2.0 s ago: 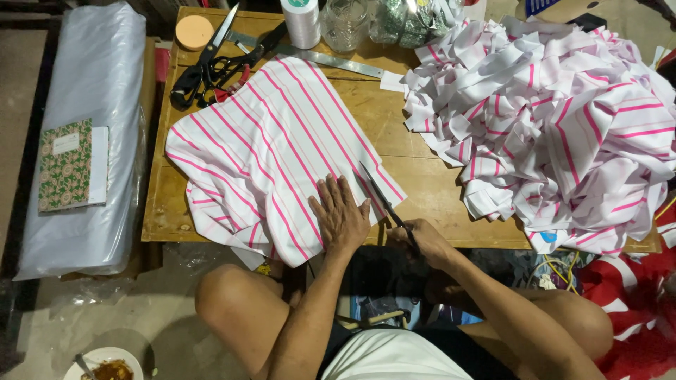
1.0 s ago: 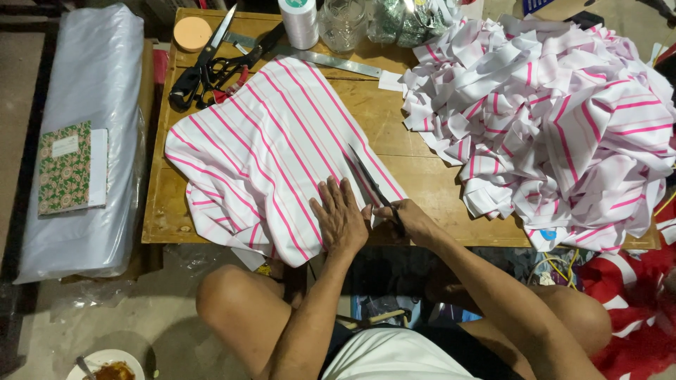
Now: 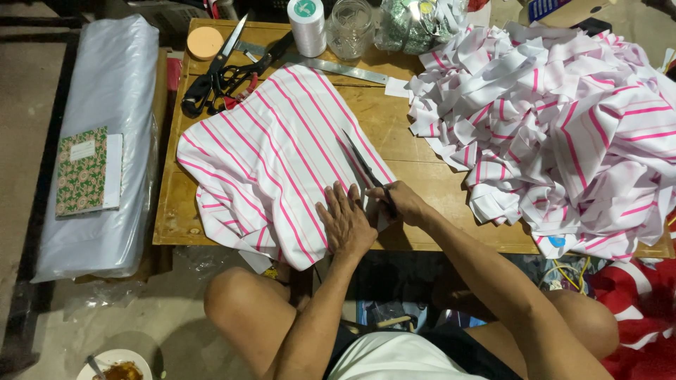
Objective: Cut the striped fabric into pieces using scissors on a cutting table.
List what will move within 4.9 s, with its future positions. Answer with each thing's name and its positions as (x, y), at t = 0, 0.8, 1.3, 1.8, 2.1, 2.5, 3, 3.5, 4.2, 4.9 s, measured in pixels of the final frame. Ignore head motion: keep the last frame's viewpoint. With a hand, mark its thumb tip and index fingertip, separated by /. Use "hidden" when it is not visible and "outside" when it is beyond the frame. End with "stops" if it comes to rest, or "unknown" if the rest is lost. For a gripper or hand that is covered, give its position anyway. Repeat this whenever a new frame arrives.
black scissors: (373, 180) (366, 168) (407, 169) (385, 176) (419, 188) (422, 241) (398, 217) (393, 216) (384, 198) (378, 187)
pink-striped white fabric panel: (286, 166) (284, 165) (293, 163) (300, 171) (306, 182) (312, 188) (307, 191) stops
left hand: (367, 226)/(353, 186) (372, 220)/(352, 187) (358, 189)/(337, 161) (346, 211)/(317, 165) (348, 227)/(332, 187) (342, 188)/(330, 160) (338, 198)/(324, 154) (336, 202)/(323, 155) stops
right hand: (366, 191)/(375, 202) (354, 179)/(366, 188) (400, 201)/(409, 203) (400, 202)/(404, 190) (436, 230)/(438, 212) (417, 260)/(430, 275) (389, 231)/(405, 245) (386, 229)/(400, 245) (383, 217)/(394, 227) (372, 201)/(381, 213)

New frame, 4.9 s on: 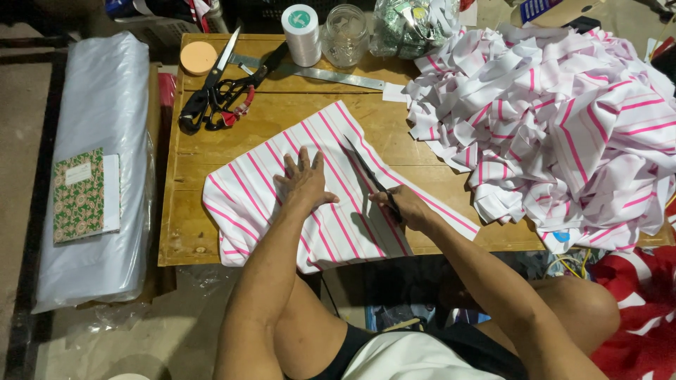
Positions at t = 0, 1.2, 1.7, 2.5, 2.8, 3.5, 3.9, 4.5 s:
black scissors: (376, 183) (368, 172) (362, 166) (353, 153) (350, 145) (356, 136) (439, 150) (559, 138)
pink-striped white fabric panel: (302, 194) (299, 195) (298, 195) (297, 192) (296, 193) (298, 193) (311, 195) (329, 184)
pink-striped fabric strip: hidden hidden hidden hidden hidden (387, 172) (387, 172) (468, 150)
left hand: (336, 202)/(318, 155) (334, 204)/(319, 156) (334, 205)/(319, 157) (332, 204)/(319, 155) (332, 204)/(318, 155) (331, 200)/(314, 153) (347, 186)/(332, 150) (449, 127)/(443, 128)
right hand: (371, 197)/(381, 208) (362, 190)/(377, 201) (359, 183)/(370, 193) (346, 169)/(361, 180) (345, 158)/(358, 169) (351, 156)/(363, 165) (435, 179)/(450, 192) (532, 167)/(537, 190)

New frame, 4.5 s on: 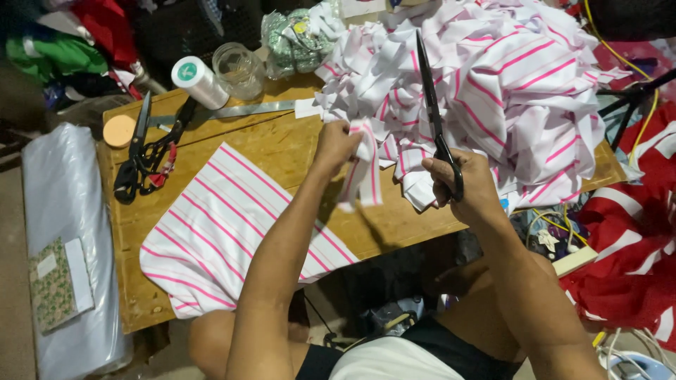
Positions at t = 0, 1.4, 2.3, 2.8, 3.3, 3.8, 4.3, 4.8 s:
black scissors: (436, 127) (329, 222) (364, 254) (403, 299) (387, 276) (382, 276) (381, 277) (367, 270)
pink-striped white fabric panel: (238, 232) (231, 242) (210, 244) (215, 247) (208, 252) stops
left hand: (361, 135)/(358, 136) (236, 195)/(208, 183) (286, 217)/(261, 203) (322, 252)/(292, 235) (323, 253)/(296, 238) (326, 253)/(297, 238) stops
right hand: (422, 159)/(436, 178) (341, 255)/(349, 245) (366, 280)/(390, 283) (409, 323)/(438, 330) (389, 301)/(411, 304) (385, 302)/(409, 305) (386, 303)/(411, 308) (373, 297)/(394, 300)

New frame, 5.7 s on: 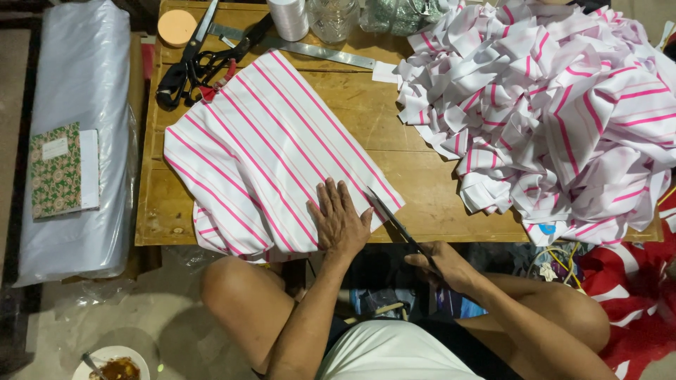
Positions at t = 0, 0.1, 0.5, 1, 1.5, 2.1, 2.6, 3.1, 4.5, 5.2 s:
black scissors: (404, 231) (400, 227) (398, 224) (388, 212) (378, 198) (369, 184) (361, 176) (357, 173) (333, 140) (324, 128)
left hand: (373, 209)/(341, 182) (374, 210)/(342, 182) (375, 209)/(343, 183) (376, 209)/(344, 182) (374, 212)/(347, 181) (373, 216)/(349, 184) (368, 226)/(350, 185) (368, 222)/(350, 184) (375, 215)/(353, 201) (359, 214)/(351, 200)
right hand: (402, 259)/(421, 268) (396, 254)/(415, 263) (399, 249)/(415, 258) (385, 234)/(403, 242) (376, 217)/(389, 227) (368, 208)/(382, 215) (359, 197)/(374, 205) (354, 194)/(370, 204) (332, 159)/(345, 169) (322, 147)/(336, 157)

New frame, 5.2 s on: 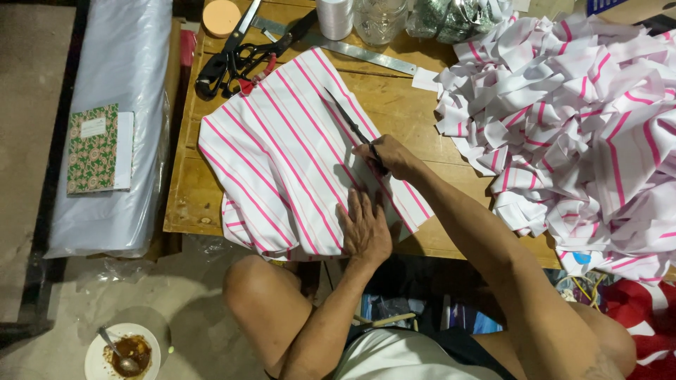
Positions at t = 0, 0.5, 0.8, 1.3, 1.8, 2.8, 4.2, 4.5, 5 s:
black scissors: (358, 132) (365, 144) (411, 152) (452, 174) (455, 226) (409, 195) (402, 172) (400, 165) (398, 159)
pink-striped white fabric panel: (302, 159) (303, 160) (304, 159) (332, 178) (349, 192) (338, 201) stops
left hand: (384, 223)/(377, 207) (395, 230)/(381, 215) (395, 230)/(380, 191) (417, 259)/(408, 229) (396, 199)/(381, 148) (395, 214)/(368, 159) (386, 212)/(366, 158) stops
right hand: (354, 150)/(367, 162) (372, 170)/(374, 175) (399, 184)/(412, 183) (462, 215)/(467, 205) (444, 248)/(450, 263) (401, 213)/(414, 229) (397, 189)/(408, 206) (389, 182)/(398, 195) (389, 175)/(399, 188)

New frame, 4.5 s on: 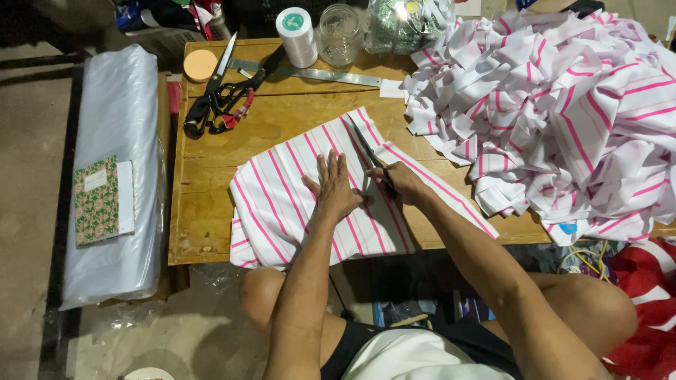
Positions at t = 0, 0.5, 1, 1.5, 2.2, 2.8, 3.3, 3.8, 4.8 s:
black scissors: (373, 156) (371, 152) (368, 150) (384, 158) (413, 183) (437, 184) (444, 182) (404, 189) (419, 181)
pink-striped white fabric panel: (318, 193) (318, 193) (318, 193) (315, 198) (303, 199) stops
pink-striped fabric strip: hidden hidden (423, 175) (423, 175) (423, 175) (405, 164) (596, 36) hidden hidden
left hand: (361, 202)/(342, 155) (364, 202)/(342, 154) (365, 203)/(341, 155) (363, 192)/(332, 151) (326, 153)/(300, 128) (378, 157)/(382, 150) (507, 35)/(506, 2) (324, 167)/(294, 138) (313, 136)/(298, 118)
right hand: (366, 173)/(376, 184) (365, 168)/(377, 178) (366, 163)/(376, 173) (394, 188)/(394, 197) (410, 213)/(423, 214) (422, 203)/(428, 211) (428, 204)/(433, 217) (415, 227)/(423, 214) (420, 214)/(432, 205)

